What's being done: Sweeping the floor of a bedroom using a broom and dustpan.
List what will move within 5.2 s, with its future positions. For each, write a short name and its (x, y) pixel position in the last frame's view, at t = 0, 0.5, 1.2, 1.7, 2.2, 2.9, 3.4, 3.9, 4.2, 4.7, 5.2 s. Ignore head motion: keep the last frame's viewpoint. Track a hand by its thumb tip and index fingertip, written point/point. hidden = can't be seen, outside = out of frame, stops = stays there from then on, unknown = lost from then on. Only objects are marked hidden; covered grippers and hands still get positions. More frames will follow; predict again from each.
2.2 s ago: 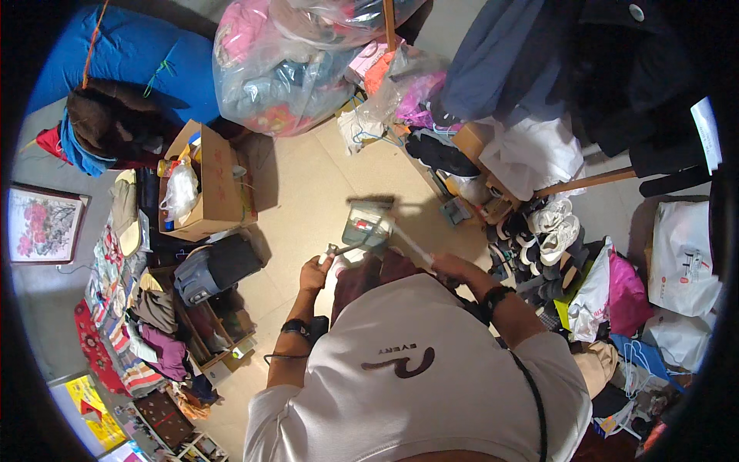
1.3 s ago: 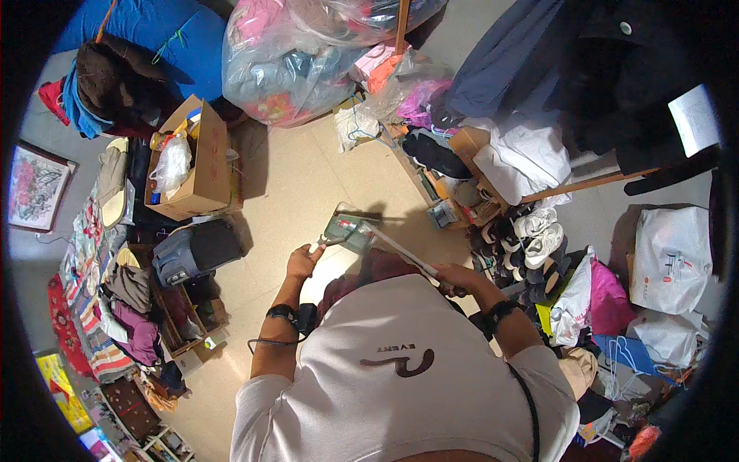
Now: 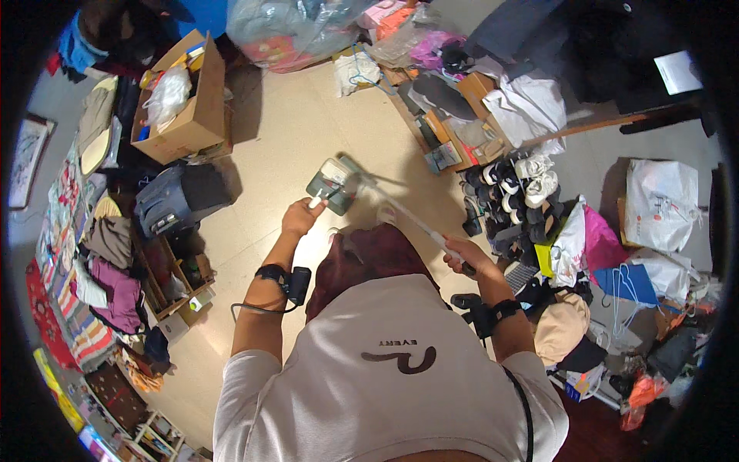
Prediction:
green long-handled dustpan: (333, 187) (353, 208) (385, 219) (384, 223) (387, 233) (355, 270) (340, 293) (325, 308) (317, 317) (307, 324) (309, 316)
green broom with grey handle: (406, 214) (421, 207) (470, 219) (449, 245) (445, 188) (407, 226) (386, 248) (375, 272) (359, 248) (366, 303) (343, 248)
left hand: (328, 202)/(313, 205) (350, 225)/(329, 224) (373, 236)/(351, 238) (373, 244)/(352, 246) (380, 258)/(360, 262) (358, 299)/(346, 301) (346, 320)/(336, 322) (341, 329)/(335, 332) (331, 333)/(326, 336) (323, 338)/(317, 337) (324, 337)/(319, 339)
right hand: (447, 242)/(441, 237) (436, 237)/(433, 234) (478, 255)/(473, 245) (490, 269)/(478, 260) (460, 215)/(454, 213) (456, 243)/(447, 238) (421, 266)/(419, 264) (433, 278)/(423, 268) (394, 267)/(390, 261) (425, 303)/(417, 293) (380, 267)/(374, 259)

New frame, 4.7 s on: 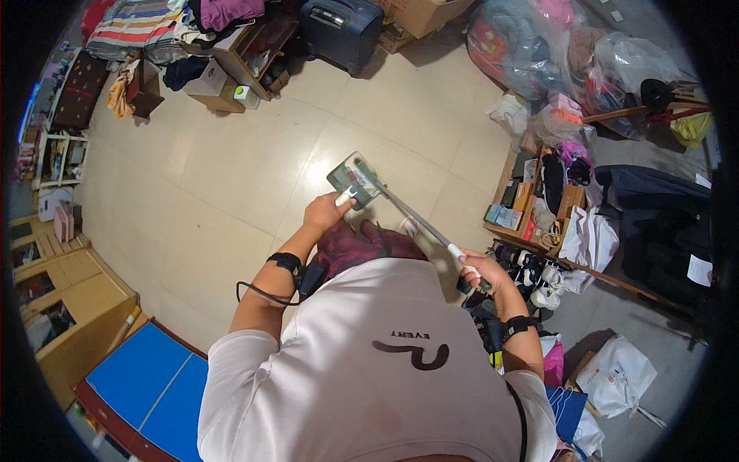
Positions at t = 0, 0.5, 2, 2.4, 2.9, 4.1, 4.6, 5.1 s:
green long-handled dustpan: (353, 181) (363, 178) (309, 199) (283, 197) (276, 192) (362, 216) (404, 235) (418, 240)
green broom with grey handle: (416, 217) (435, 171) (375, 187) (352, 150) (336, 217) (439, 235) (435, 279) (475, 258)
left hand: (355, 202)/(340, 201) (355, 203)/(339, 205) (306, 226)/(297, 230) (279, 226)/(272, 230) (268, 221)/(262, 225) (321, 236)/(306, 239) (359, 244)/(343, 242) (379, 249)/(361, 248)
right hand: (462, 259)/(456, 250) (443, 210)/(441, 202) (435, 226)/(427, 218) (374, 190)/(371, 181) (388, 260)/(385, 247) (449, 288)/(447, 273) (443, 311)/(441, 299) (471, 302)/(469, 290)

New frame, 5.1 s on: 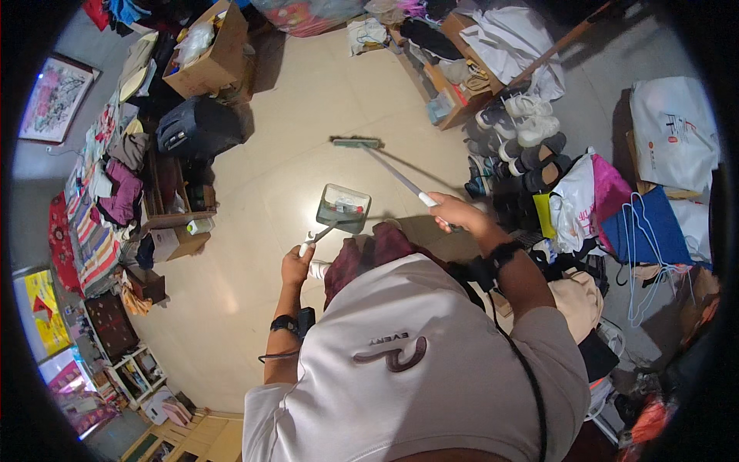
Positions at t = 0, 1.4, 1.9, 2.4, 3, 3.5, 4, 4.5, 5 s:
green long-handled dustpan: (343, 209) (379, 203) (380, 199) (381, 198) (381, 200) (371, 200) (373, 209) (372, 210) (389, 233)
green broom with grey handle: (395, 174) (430, 233) (470, 180) (453, 217) (468, 211) (422, 234) (457, 222) (408, 262) (462, 258)
left hand: (313, 245)/(307, 255) (345, 228)/(332, 230) (345, 229)/(331, 229) (347, 228)/(334, 231) (349, 227)/(335, 226) (339, 231)/(327, 228) (337, 229)/(325, 227) (336, 221)/(325, 220) (350, 241)/(336, 239)
right hand: (432, 213)/(426, 203) (463, 255)/(456, 247) (485, 225)/(485, 212) (474, 260)/(472, 249) (472, 255)/(471, 246) (459, 276)/(457, 264) (450, 261)/(450, 256) (426, 316)/(428, 301) (445, 296)/(450, 288)

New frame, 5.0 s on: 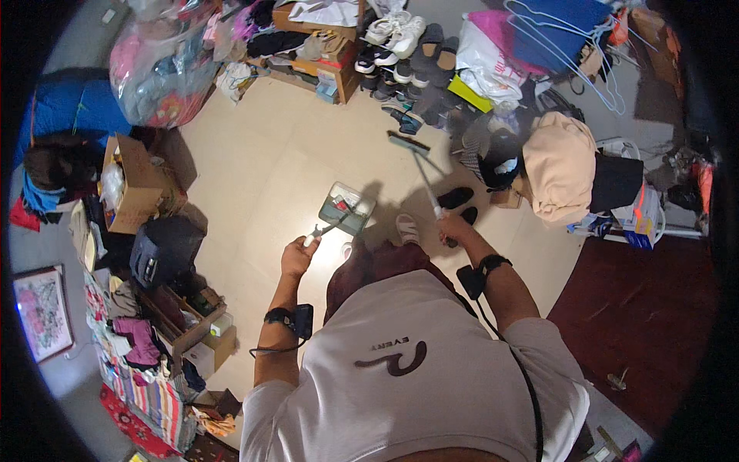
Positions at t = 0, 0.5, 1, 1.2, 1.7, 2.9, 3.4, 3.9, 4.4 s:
green long-handled dustpan: (346, 209) (374, 199) (379, 196) (376, 197) (373, 200) (373, 230) (357, 270) (342, 307) (336, 330)
green broom with grey handle: (426, 182) (442, 205) (460, 169) (456, 184) (440, 203) (413, 163) (407, 252) (398, 234) (386, 294)
left hand: (319, 238)/(309, 246) (345, 226)/(332, 233) (356, 227)/(341, 232) (357, 230)/(343, 234) (362, 231)/(347, 235) (371, 268)/(357, 275) (368, 294)/(361, 299) (358, 327)/(353, 331) (357, 345)/(352, 345)
right hand: (438, 224)/(437, 215) (487, 239)/(480, 232) (471, 206)/(470, 207) (475, 225)/(474, 224) (492, 229)/(485, 227) (455, 191)/(446, 184) (463, 249)/(451, 241) (443, 248)/(436, 242) (441, 279)/(432, 270)

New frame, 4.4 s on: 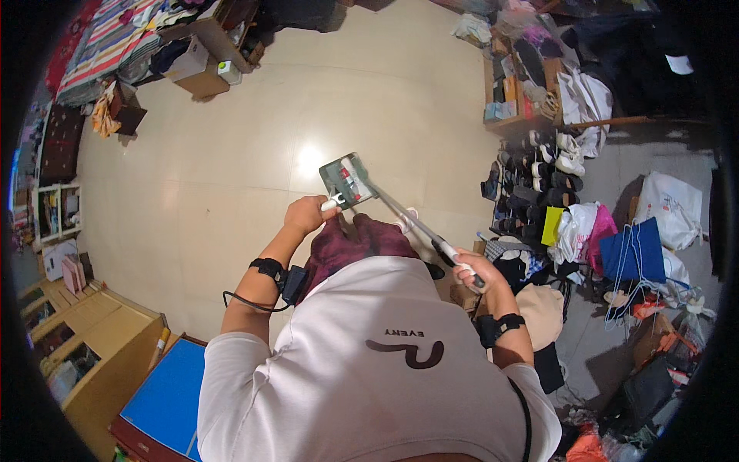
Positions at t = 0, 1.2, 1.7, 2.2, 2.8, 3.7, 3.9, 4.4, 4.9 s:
green long-handled dustpan: (345, 181) (300, 188) (305, 185) (287, 215) (240, 262) (217, 286) (210, 287) (200, 281) (196, 276)
green broom with grey handle: (408, 217) (388, 164) (367, 196) (356, 148) (277, 237) (251, 254) (234, 232) (218, 220) (174, 200)
left hand: (340, 210)/(326, 207) (301, 216)/(290, 221) (304, 215)/(292, 222) (277, 238)/(270, 244) (242, 270)/(242, 273) (220, 300)/(225, 305) (220, 305)/(227, 311) (213, 299)/(222, 304) (215, 298)/(225, 305)
right hand: (458, 258)/(450, 248) (437, 205)/(431, 194) (419, 221)/(408, 211) (404, 178)/(398, 171) (340, 238)/(333, 229) (295, 248)/(291, 238) (278, 224)/(274, 214) (247, 208)/(247, 205) (194, 166)/(197, 164)

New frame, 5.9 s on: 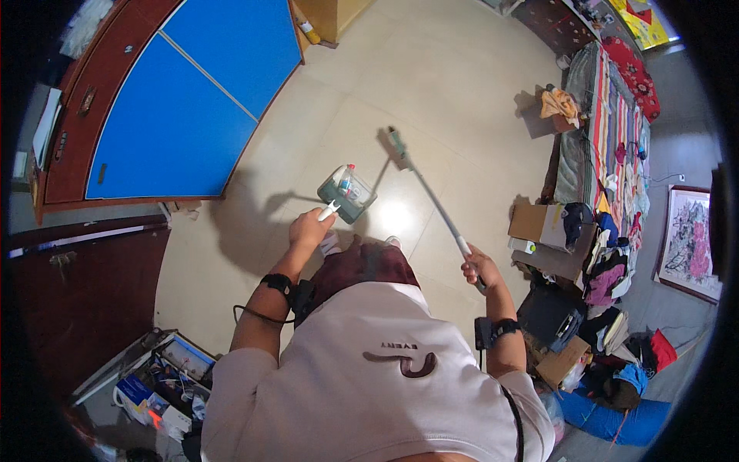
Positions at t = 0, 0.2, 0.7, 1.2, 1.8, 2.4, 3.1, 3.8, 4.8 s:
green long-handled dustpan: (346, 194) (328, 186) (324, 164) (352, 148) (386, 122) (371, 120) (373, 121) (357, 124) (284, 161)
green broom with grey handle: (433, 199) (436, 184) (388, 200) (479, 144) (452, 153) (459, 90) (447, 124) (422, 137) (346, 155)
left hand: (335, 217)/(321, 219) (321, 208)/(309, 209) (308, 186)/(297, 192) (318, 184)/(303, 191) (360, 147)/(343, 153) (360, 152)/(345, 161) (354, 153)/(339, 161) (347, 148)/(333, 157) (286, 182)/(277, 192)
right hand: (464, 256)/(461, 245) (436, 223)/(437, 218) (428, 244)/(424, 236) (484, 174)/(484, 173) (492, 179)/(482, 175) (466, 108)/(468, 108) (505, 157)/(494, 151) (471, 156)/(461, 158) (402, 161)/(392, 161)

